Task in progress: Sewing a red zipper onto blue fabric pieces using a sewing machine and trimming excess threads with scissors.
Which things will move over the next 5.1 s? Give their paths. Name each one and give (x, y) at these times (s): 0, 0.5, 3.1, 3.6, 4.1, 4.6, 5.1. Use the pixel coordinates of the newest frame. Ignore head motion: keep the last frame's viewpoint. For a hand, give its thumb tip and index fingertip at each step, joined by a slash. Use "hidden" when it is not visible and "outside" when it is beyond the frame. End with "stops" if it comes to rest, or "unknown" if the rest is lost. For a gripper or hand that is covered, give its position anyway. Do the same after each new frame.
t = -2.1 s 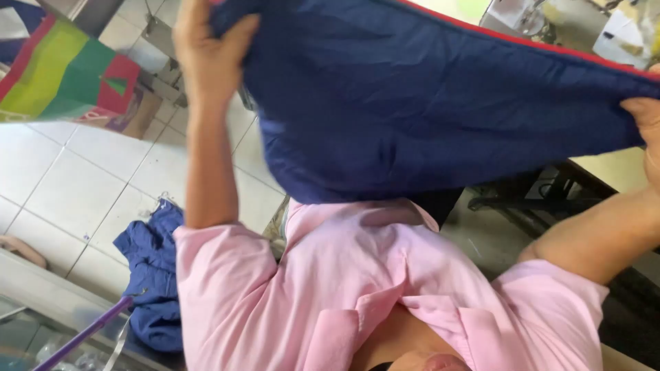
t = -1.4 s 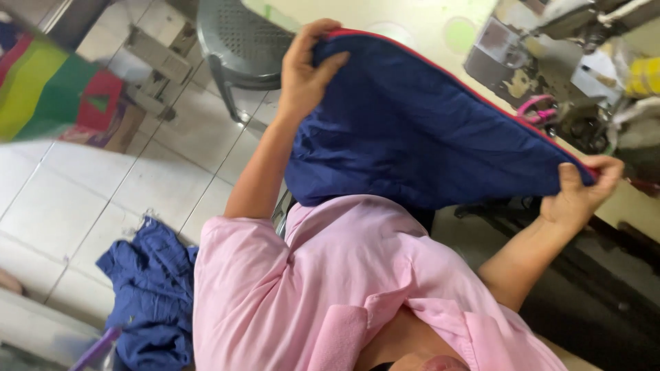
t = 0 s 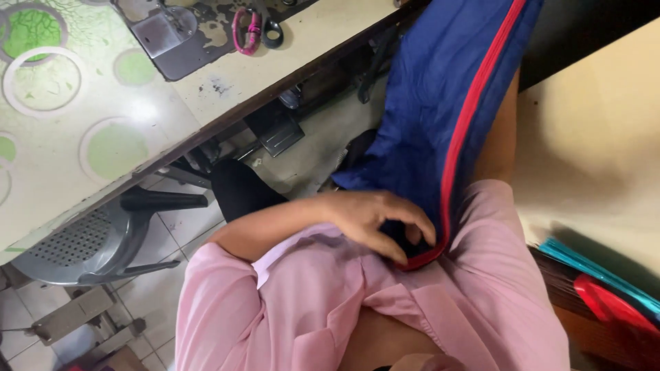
blue fabric cover with red zipper: (443, 124) (384, 149) (205, 147) (191, 151) (146, 171) (146, 166) (144, 164)
left hand: (402, 257)/(432, 237) (344, 69)/(332, 45) unknown

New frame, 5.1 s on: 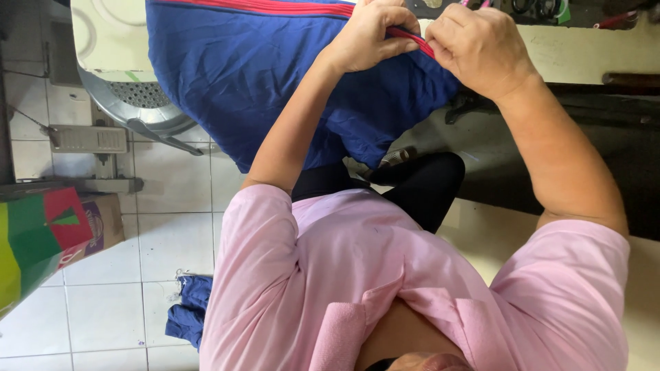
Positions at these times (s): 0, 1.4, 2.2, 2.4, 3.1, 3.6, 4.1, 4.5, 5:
blue fabric cover with red zipper: (289, 70) (281, 79) (360, 134) (426, 168) (333, 105) (289, 94) (310, 84) (312, 84) (283, 69)
left hand: (418, 46)/(415, 38) (365, 64)/(363, 16) (442, 238)/(454, 163) (465, 274)/(510, 219) (284, 76)/(265, 22) (204, 52)/(176, 19) outside outside (377, 18)/outside
right hand: (434, 33)/(439, 41) (451, 50)/(453, 52) (459, 198)/(460, 189) (530, 250)/(540, 245) (351, 48)/(350, 2) (318, 25)/outside (322, 23)/outside outside outside

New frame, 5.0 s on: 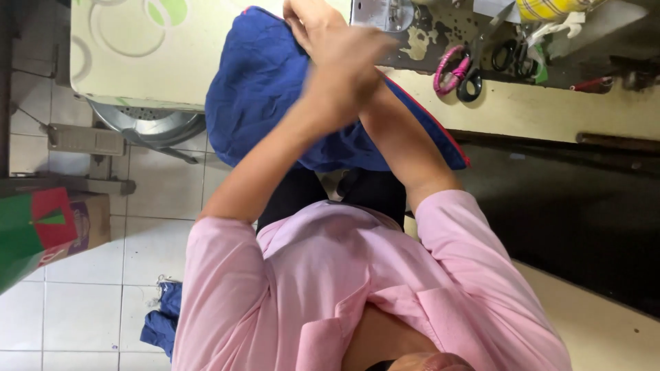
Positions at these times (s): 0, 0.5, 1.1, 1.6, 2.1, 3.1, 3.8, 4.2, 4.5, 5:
blue fabric cover with red zipper: (273, 98) (285, 94) (287, 89) (309, 110) (300, 112) (292, 109) (295, 108) (293, 109) (291, 114) (306, 135)
scissors with pink and black handles: (461, 67) (493, 37) (439, 54) (238, 80) (224, 58) (227, 37) (233, 37) (142, 77) (116, 81) (116, 81)
left hand: (362, 64)/(394, 43) (464, 59)/(472, 60) (455, 72)/(456, 81) (216, 119)/(219, 98) (190, 117)/(197, 83) (189, 93)/(199, 59) (194, 85)/(202, 51) (236, 71)/(224, 30) (256, 60)/(229, 17) (261, 84)/(242, 59)
right hand: (291, 17)/(293, 24) (298, 10)/(294, 14) outside/(298, 1) (305, 19)/(283, 17) outside outside/(281, 5) outside (273, 38)/(277, 21) (280, 42)/(290, 26) (284, 75)/(286, 68)

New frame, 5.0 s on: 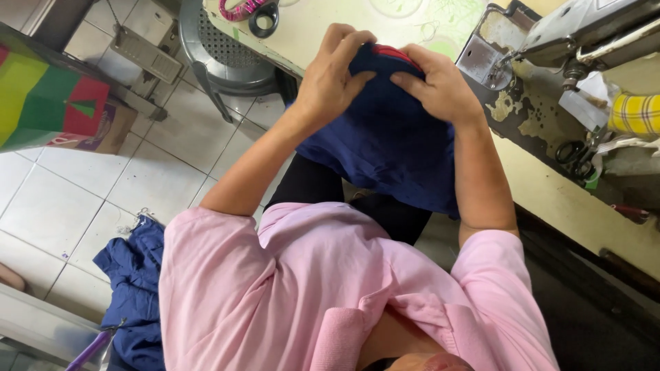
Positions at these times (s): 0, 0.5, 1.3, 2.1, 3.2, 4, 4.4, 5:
blue fabric cover with red zipper: (384, 134) (398, 192) (412, 206) (398, 202) (391, 201) (380, 200) (377, 196) (370, 196)
left hand: (371, 73)/(372, 43) (429, 197)/(439, 182) (421, 228)/(428, 212) (396, 204)/(403, 195) (383, 182)/(399, 165) (371, 173)/(370, 168) (352, 175)/(366, 167) (361, 166)/(364, 162)
right hand: (392, 75)/(395, 69) (429, 211)/(445, 203) (426, 227)/(433, 213) (417, 215)/(432, 199) (404, 180)/(410, 174) (382, 188)/(388, 173) (389, 189)/(393, 184) (385, 195)/(386, 183)

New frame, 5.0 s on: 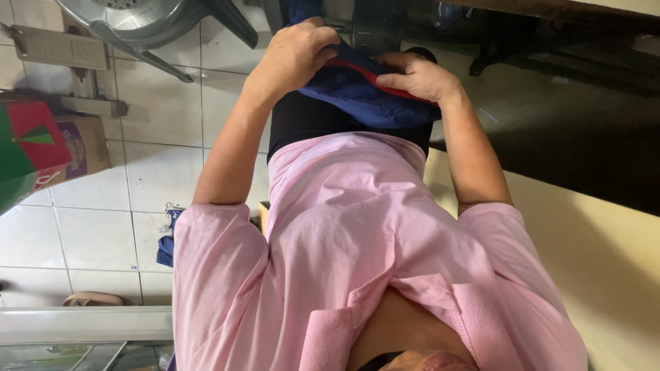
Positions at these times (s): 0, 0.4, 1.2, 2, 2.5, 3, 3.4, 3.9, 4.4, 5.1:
blue fabric cover with red zipper: (359, 88) (349, 85) (342, 91) (343, 97) (337, 98) (377, 87) (372, 86) (369, 89) (367, 89) (361, 85)
left hand: (331, 53)/(332, 45) (349, 69)/(338, 64) (347, 117)/(350, 94) (337, 150)/(337, 133) (429, 109)/(412, 98) (480, 83)/(463, 82) (470, 96)/(463, 92) (470, 111)/(460, 102) (467, 104)/(459, 98) (460, 99)/(451, 93)
right hand: (377, 78)/(373, 62) (356, 77)/(363, 69) (367, 109)/(365, 97) (415, 83)/(429, 58) (417, 134)/(453, 95) (522, 117)/(498, 87) (485, 129)/(493, 103) (488, 134)/(492, 99) (471, 135)/(473, 117) (475, 104)/(491, 94)

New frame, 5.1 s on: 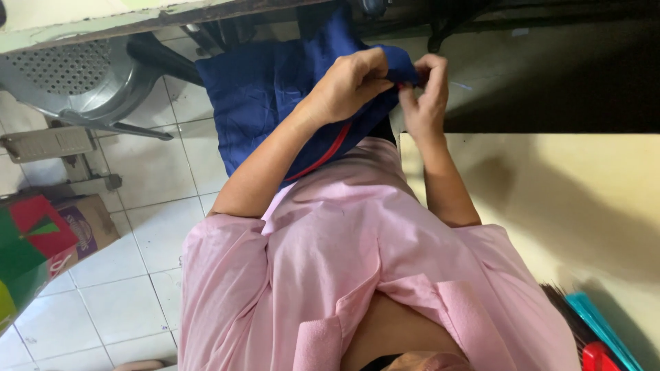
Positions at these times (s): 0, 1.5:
left hand: (387, 83)/(374, 80) (349, 98)/(338, 94)
right hand: (406, 83)/(417, 69) (402, 65)/(417, 45)

